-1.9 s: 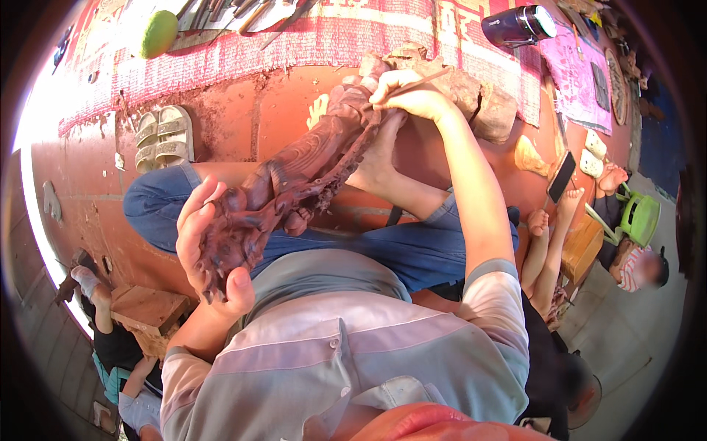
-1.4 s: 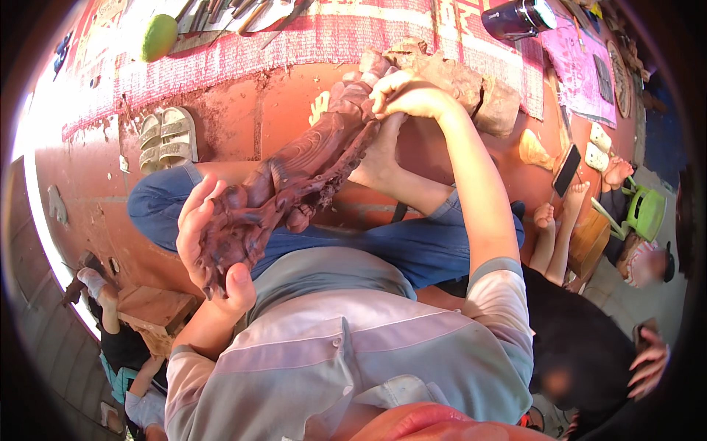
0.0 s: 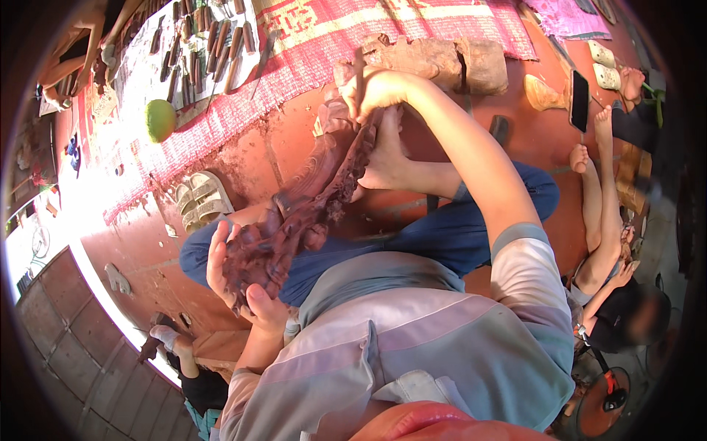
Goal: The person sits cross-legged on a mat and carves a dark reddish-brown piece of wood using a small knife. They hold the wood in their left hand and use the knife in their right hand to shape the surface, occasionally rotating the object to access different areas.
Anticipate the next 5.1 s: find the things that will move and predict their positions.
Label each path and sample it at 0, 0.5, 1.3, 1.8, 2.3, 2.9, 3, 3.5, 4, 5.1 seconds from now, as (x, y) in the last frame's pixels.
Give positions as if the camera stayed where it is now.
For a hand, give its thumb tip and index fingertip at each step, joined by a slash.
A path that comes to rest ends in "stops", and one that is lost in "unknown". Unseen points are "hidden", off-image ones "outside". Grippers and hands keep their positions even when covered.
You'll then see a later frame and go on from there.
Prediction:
dark reddish-brown wooden carving: (310, 196) (293, 194) (266, 200) (273, 198) (294, 192) (316, 191) (313, 188) (315, 192) (300, 200) (280, 202)
small flat metal carving knife: (359, 79) (397, 74) (409, 114) (429, 107) (419, 114) (439, 125) (422, 124) (439, 133) (380, 101) (392, 101)
left hand: (250, 291)/(216, 241) (261, 292)/(220, 242) (282, 300)/(234, 245) (277, 298)/(229, 242) (264, 291)/(222, 240) (248, 287)/(214, 238) (247, 288)/(212, 238) (249, 290)/(215, 239) (253, 288)/(217, 239) (268, 288)/(227, 239)
right hand: (361, 120)/(356, 114) (368, 99)/(369, 96) (378, 121)/(381, 117) (386, 111)/(389, 108) (383, 117)/(388, 114) (391, 116)/(396, 117) (384, 117)/(388, 117) (391, 118)/(395, 117) (356, 114)/(360, 112) (357, 111)/(361, 108)

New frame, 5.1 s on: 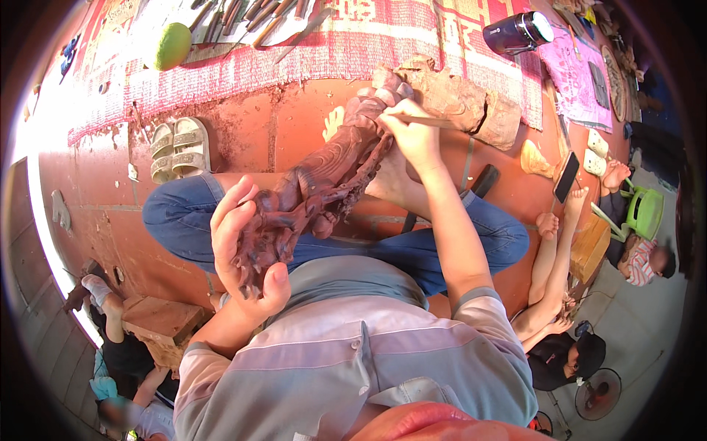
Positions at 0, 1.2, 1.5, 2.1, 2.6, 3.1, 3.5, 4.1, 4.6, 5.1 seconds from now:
dark reddish-brown wooden carving: (321, 178) (320, 177) (321, 176) (315, 179) (305, 177) stops
small flat metal carving knife: (420, 120) (426, 120) (422, 108) (419, 99) (420, 91) (400, 106) (395, 112) (427, 96) (412, 103) (402, 93)
left hand: (280, 270)/(240, 200) (281, 270)/(241, 202) (281, 269)/(242, 201) (289, 271)/(249, 202) (295, 270)/(253, 204) stops
right hand: (384, 116)/(388, 115) (390, 114)/(394, 112) (390, 108)/(396, 105) (391, 106)/(396, 103) (391, 99)/(394, 95) (378, 106)/(386, 104) (371, 111)/(379, 113) (388, 97)/(394, 96) (380, 109)/(385, 104) (374, 108)/(381, 105)

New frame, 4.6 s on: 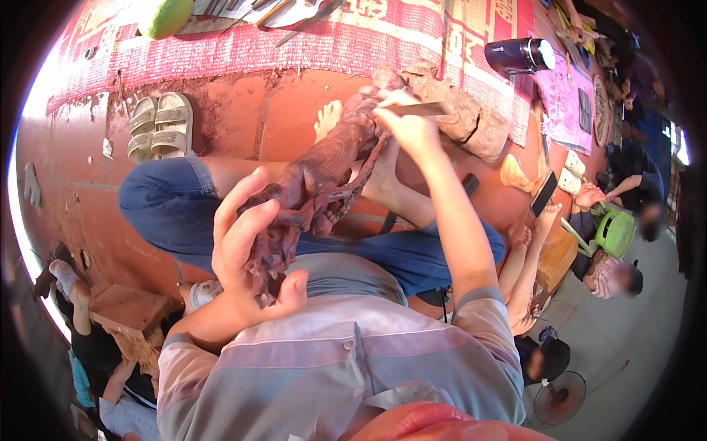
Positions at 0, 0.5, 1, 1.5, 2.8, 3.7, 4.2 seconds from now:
small flat metal carving knife: (414, 109) (404, 97) (423, 129) (411, 123) (399, 113) (399, 114) (431, 126)
right hand: (382, 110)/(387, 105) (375, 108)/(382, 106) (379, 115)/(385, 115) (378, 113)/(383, 115) (376, 109)/(380, 106) (381, 105)/(386, 103) (398, 109)/(402, 110)

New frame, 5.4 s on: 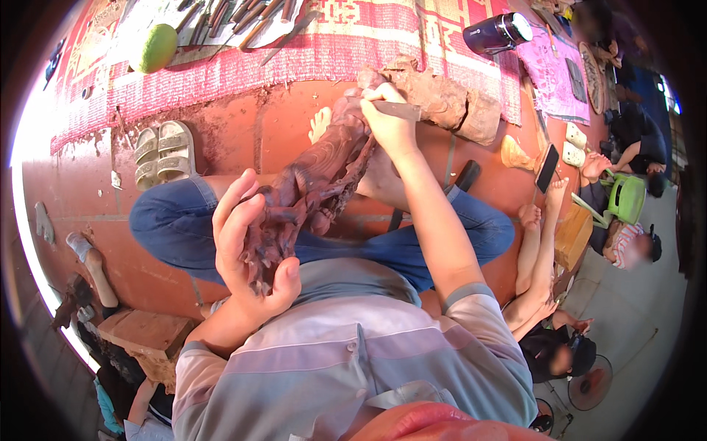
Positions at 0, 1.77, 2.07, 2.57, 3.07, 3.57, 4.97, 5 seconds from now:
dark reddish-brown wooden carving: (317, 174) (344, 170) (347, 170) (346, 171) (348, 172) (345, 172) (338, 171) (338, 171)
small flat metal carving knife: (392, 108) (419, 136) (390, 141) (388, 153) (387, 150) (393, 153) stops
left hand: (293, 258)/(252, 195) (284, 251)/(245, 189) (271, 242)/(238, 183) (271, 240)/(242, 185) (274, 233)/(244, 182) (277, 241)/(243, 186) (283, 239)/(248, 183) (284, 239)/(248, 184)
right hand: (373, 101)/(378, 105) (394, 122)/(399, 121) (367, 125)/(377, 122) (371, 135)/(380, 129) (371, 139)/(380, 124) (375, 137)/(385, 131) (378, 132)/(382, 121) (379, 132)/(383, 120)

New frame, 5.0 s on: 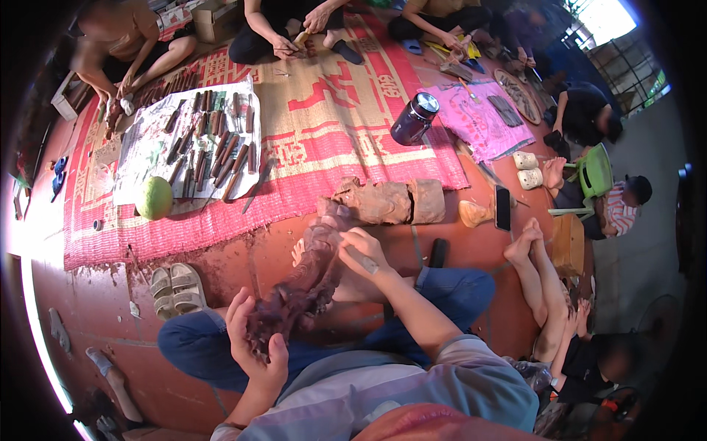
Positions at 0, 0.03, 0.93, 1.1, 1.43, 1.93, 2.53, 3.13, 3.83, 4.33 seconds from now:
dark reddish-brown wooden carving: (304, 281) (304, 281) (292, 287) (290, 287) (301, 281) (304, 280) (301, 285) (290, 287) stops

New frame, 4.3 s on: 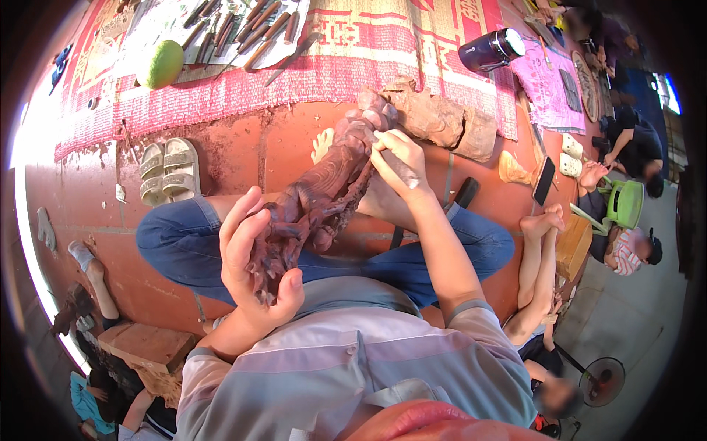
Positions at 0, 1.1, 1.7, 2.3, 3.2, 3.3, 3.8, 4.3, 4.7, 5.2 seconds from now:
dark reddish-brown wooden carving: (321, 191) (326, 188) (328, 188) (332, 190) (332, 193) (336, 194) (321, 207) (325, 224) (334, 225) (339, 223)
small flat metal carving knife: (395, 163) (390, 151) (403, 139) (410, 142) (403, 157) (407, 167) (420, 143) (421, 142) (429, 140) (432, 140)
left hand: (297, 271)/(255, 210) (286, 278)/(245, 210) (285, 277)/(244, 210) (281, 271)/(241, 206) (280, 273)/(238, 208) (286, 272)/(244, 207) (311, 245)/(277, 195) (290, 234)/(257, 192) (293, 224)/(261, 188) (289, 197)/(289, 157)
right hand: (371, 148)/(371, 136) (372, 143)/(373, 134) (381, 132)/(385, 134) (385, 135)/(389, 138) (378, 143)/(384, 146) (381, 146)/(386, 149) (397, 131)/(398, 130) (402, 129)/(399, 125) (412, 121)/(406, 118) (421, 119)/(411, 115)

